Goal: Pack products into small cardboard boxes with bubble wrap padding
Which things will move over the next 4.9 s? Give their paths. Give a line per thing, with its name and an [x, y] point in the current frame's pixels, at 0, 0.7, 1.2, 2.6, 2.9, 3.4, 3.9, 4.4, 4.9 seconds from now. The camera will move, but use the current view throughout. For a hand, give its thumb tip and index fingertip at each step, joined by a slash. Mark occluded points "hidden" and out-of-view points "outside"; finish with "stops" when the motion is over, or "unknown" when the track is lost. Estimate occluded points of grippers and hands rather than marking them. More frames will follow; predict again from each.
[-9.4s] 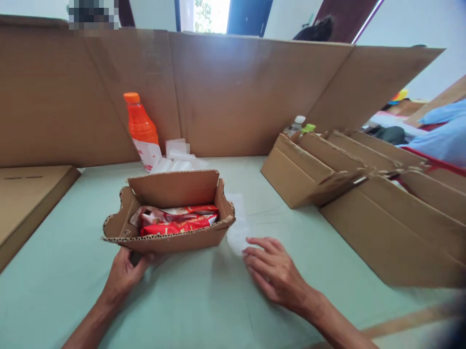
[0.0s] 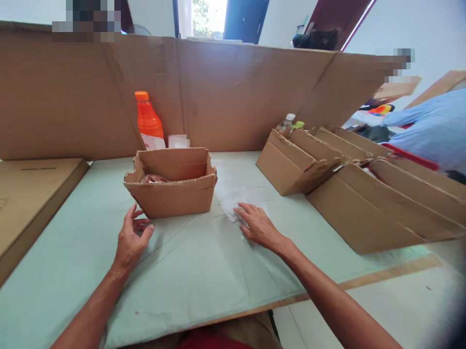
small cardboard box of crumpled red snack packets: [173, 184] [177, 183] [183, 194] [179, 186] stops
bubble wrap piece: [233, 194] [230, 220] [230, 220] [230, 239] [230, 244] [230, 248] [231, 245] [231, 267] [231, 271]
left hand: [155, 223]/[138, 204] [151, 209]/[139, 191] [155, 227]/[147, 207] [217, 268]/[219, 243] [224, 293]/[232, 272] [219, 273]/[224, 254] [218, 274]/[227, 257] [220, 285]/[227, 265] [218, 284]/[225, 261]
right hand: [244, 223]/[233, 211] [220, 209]/[217, 195] [213, 212]/[212, 193] [247, 291]/[238, 281] [249, 281]/[238, 280] [245, 293]/[239, 283] [248, 271]/[239, 260] [247, 284]/[236, 272] [243, 281]/[234, 265]

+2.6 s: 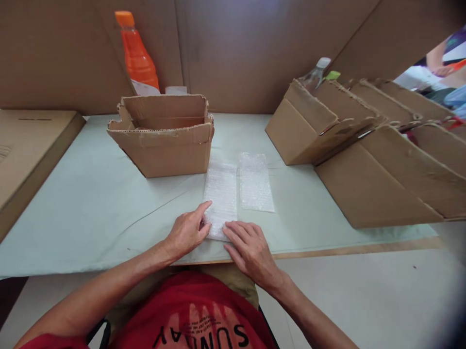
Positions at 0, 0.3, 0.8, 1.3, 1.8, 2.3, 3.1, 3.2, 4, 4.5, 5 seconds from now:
small cardboard box of crumpled red snack packets: [166, 138] [166, 138] [166, 138] [166, 138] [166, 138] [166, 138] [166, 138] [166, 138] [164, 124] [162, 124] [176, 139]
bubble wrap piece: [221, 200] [220, 203] [220, 207] [220, 205] [217, 223] [217, 226] [222, 225] [221, 225] [183, 138] [170, 134] [179, 133]
left hand: [205, 223]/[210, 203] [207, 242]/[216, 226] [206, 227]/[214, 212] [204, 227]/[215, 214] [204, 235]/[213, 220] [202, 234]/[212, 216] [204, 225]/[216, 207] [204, 226]/[215, 212] [138, 150]/[149, 147] [139, 151]/[146, 142] [146, 162]/[137, 142]
right hand: [229, 243]/[222, 234] [232, 235]/[222, 233] [226, 244]/[222, 236] [232, 227]/[226, 217] [230, 237]/[221, 226] [227, 234]/[220, 221] [228, 224]/[225, 209] [227, 224]/[221, 213] [186, 124]/[189, 130] [162, 131]/[169, 138] [201, 157]/[205, 144]

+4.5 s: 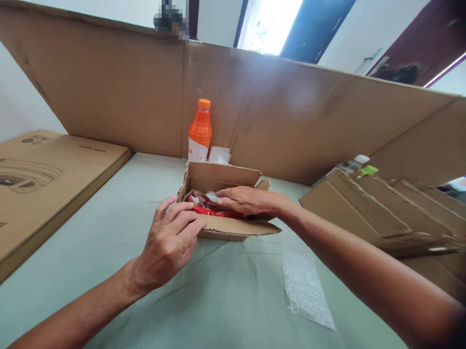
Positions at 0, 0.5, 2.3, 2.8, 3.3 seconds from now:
small cardboard box of crumpled red snack packets: [224, 203] [220, 205] [67, 139] [103, 141] [103, 141]
left hand: [192, 225]/[207, 221] [186, 226]/[179, 199] [80, 165]/[27, 142] [116, 185]/[91, 170] [152, 231]/[147, 218]
right hand: [215, 201]/[215, 203] [246, 234]/[247, 215] [149, 221]/[142, 207] [146, 221]/[141, 212] [248, 235]/[246, 227]

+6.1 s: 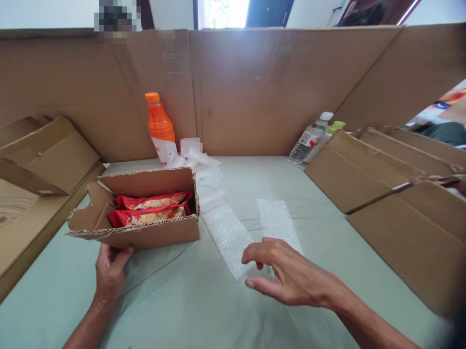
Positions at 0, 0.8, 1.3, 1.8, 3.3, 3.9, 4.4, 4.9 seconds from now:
small cardboard box with two red snack packets: [142, 210] [168, 213] [172, 184] [175, 182] [167, 183] stops
bubble wrap piece: [226, 233] [226, 233] [226, 233] [226, 233] [251, 238] [246, 280] [232, 263] [228, 247]
left hand: [131, 243]/[122, 238] [135, 248]/[132, 242] [152, 211]/[146, 204] [153, 213]/[145, 200] [230, 277]/[242, 265] [225, 316]/[237, 323] [221, 315]/[228, 323] [217, 250]/[224, 234]
right hand: [242, 271]/[240, 263] [214, 241]/[209, 219] [211, 214]/[208, 193] [213, 209]/[209, 188] [267, 196]/[258, 189] [244, 235]/[236, 236] [233, 214]/[229, 204] [254, 282]/[244, 266]

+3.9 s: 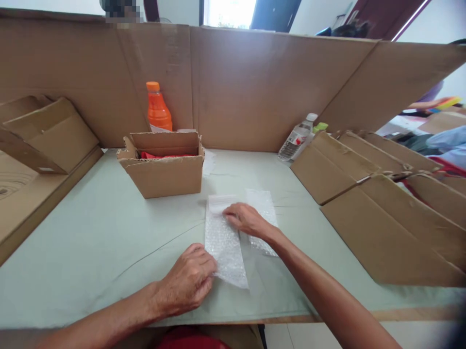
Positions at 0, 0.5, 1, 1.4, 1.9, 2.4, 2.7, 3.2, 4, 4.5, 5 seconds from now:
small cardboard box with two red snack packets: [165, 166] [165, 166] [165, 166] [165, 166] [165, 166] [165, 166] [165, 166] [165, 166] [165, 166] [168, 168] [161, 215]
bubble wrap piece: [225, 242] [215, 231] [214, 220] [211, 226] [204, 228] [202, 242] [200, 261] [201, 244] [205, 244] [226, 226] hidden
left hand: [207, 275]/[216, 280] [203, 273]/[209, 279] [205, 227]/[213, 214] [204, 257]/[212, 243] [201, 249]/[205, 237] [195, 252]/[201, 243] [194, 271]/[203, 253] [185, 253]/[182, 230] [171, 220]/[170, 194] [143, 179]/[154, 180] [99, 246]/[117, 244]
right hand: [230, 216]/[223, 217] [222, 199]/[220, 191] [234, 249]/[226, 237] [223, 249]/[213, 246] [223, 256]/[214, 249] [219, 267]/[213, 255] [218, 269]/[210, 256] [216, 257]/[209, 247] [215, 253]/[212, 250] [234, 235]/[234, 228] unknown

